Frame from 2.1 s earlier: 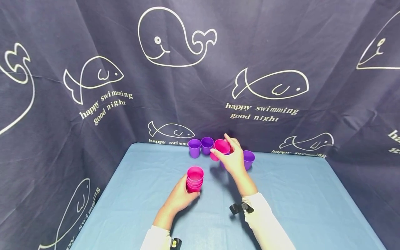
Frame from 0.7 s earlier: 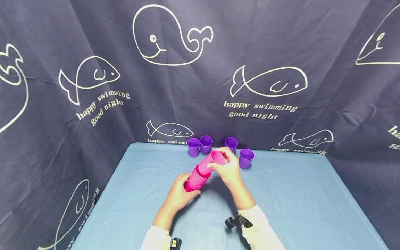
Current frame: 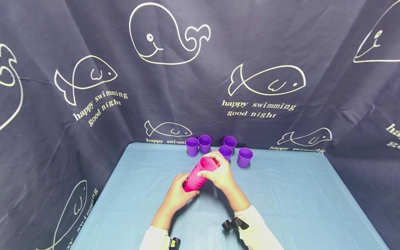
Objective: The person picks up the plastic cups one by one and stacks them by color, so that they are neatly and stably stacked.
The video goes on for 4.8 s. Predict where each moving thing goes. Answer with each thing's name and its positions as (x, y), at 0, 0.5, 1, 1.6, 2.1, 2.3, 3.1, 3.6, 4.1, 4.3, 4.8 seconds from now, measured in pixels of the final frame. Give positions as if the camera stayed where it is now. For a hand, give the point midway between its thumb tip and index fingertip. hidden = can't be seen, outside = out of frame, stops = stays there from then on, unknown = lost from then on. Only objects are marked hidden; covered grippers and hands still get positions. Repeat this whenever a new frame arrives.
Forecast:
stack of pink cups: (194, 181) (193, 182) (193, 183) (191, 183) (189, 182) stops
pink plastic cup: (204, 168) (202, 171) (198, 173) (194, 173) (189, 173) (188, 172) (184, 171) stops
left hand: (200, 184) (200, 184) (200, 184) (200, 180) (197, 179) (197, 179) (193, 177) (186, 168) (214, 175) (226, 178) (232, 174)
right hand: (204, 165) (201, 169) (195, 172) (193, 171) (209, 160) (218, 156) (249, 148) (249, 153) (247, 157) stops

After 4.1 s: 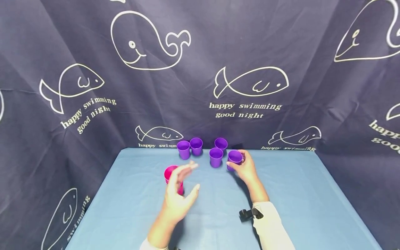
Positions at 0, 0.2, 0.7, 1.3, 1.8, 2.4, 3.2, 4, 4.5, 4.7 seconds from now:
purple plastic cup: (234, 160) (234, 160) (234, 161) (224, 164) (216, 172) (209, 176) (208, 177) (206, 179) stops
left hand: (199, 177) (213, 180) (219, 176) (217, 177) (215, 177) (214, 177) (213, 177) (212, 179) stops
right hand: (237, 158) (236, 159) (235, 159) (224, 165) (216, 172) (209, 179) (211, 171) (222, 155) (221, 157) (220, 158)

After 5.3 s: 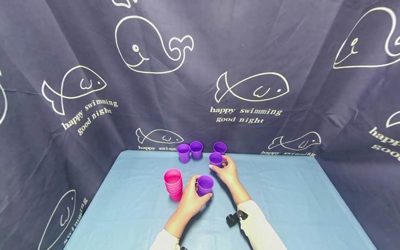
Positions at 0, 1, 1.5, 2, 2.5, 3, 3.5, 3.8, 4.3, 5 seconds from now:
purple plastic cup: (216, 161) (217, 163) (215, 165) (213, 167) (209, 173) (207, 177) (206, 179) (205, 181) (203, 184) (203, 185)
right hand: (218, 163) (219, 164) (219, 165) (217, 168) (212, 173) (210, 178) (209, 181) (208, 183) (207, 186) (217, 175)

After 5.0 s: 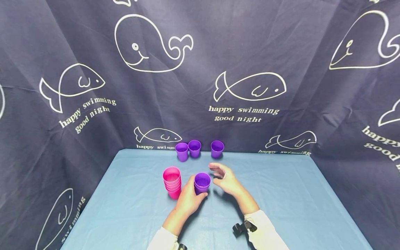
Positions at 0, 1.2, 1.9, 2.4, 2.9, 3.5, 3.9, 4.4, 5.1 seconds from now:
purple plastic cup: (217, 149) (217, 149) (216, 149) (216, 150) (216, 155) (211, 156) (211, 158) (206, 165) (203, 173)
right hand: (215, 173) (223, 153) (221, 150) (220, 150) (221, 151) (216, 151) (216, 153) (210, 161) (207, 170)

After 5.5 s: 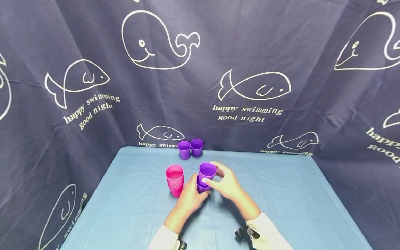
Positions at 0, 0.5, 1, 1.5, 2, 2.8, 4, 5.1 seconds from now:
purple plastic cup: (207, 174) (205, 179) stops
right hand: (209, 173) (206, 179) (207, 180) (212, 170) (209, 158) (205, 150) (198, 145) (203, 150)

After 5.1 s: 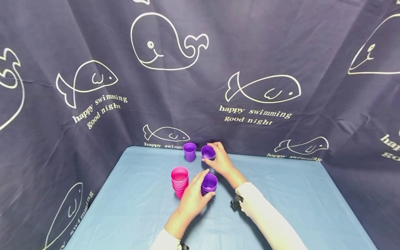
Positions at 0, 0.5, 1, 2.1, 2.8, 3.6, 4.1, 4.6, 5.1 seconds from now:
purple plastic cup: (208, 153) (214, 156) (215, 160) (213, 176) (210, 181) stops
right hand: (209, 153) (213, 156) (214, 160) (213, 178) (210, 182) (209, 183) (211, 166) (205, 156) (198, 154)

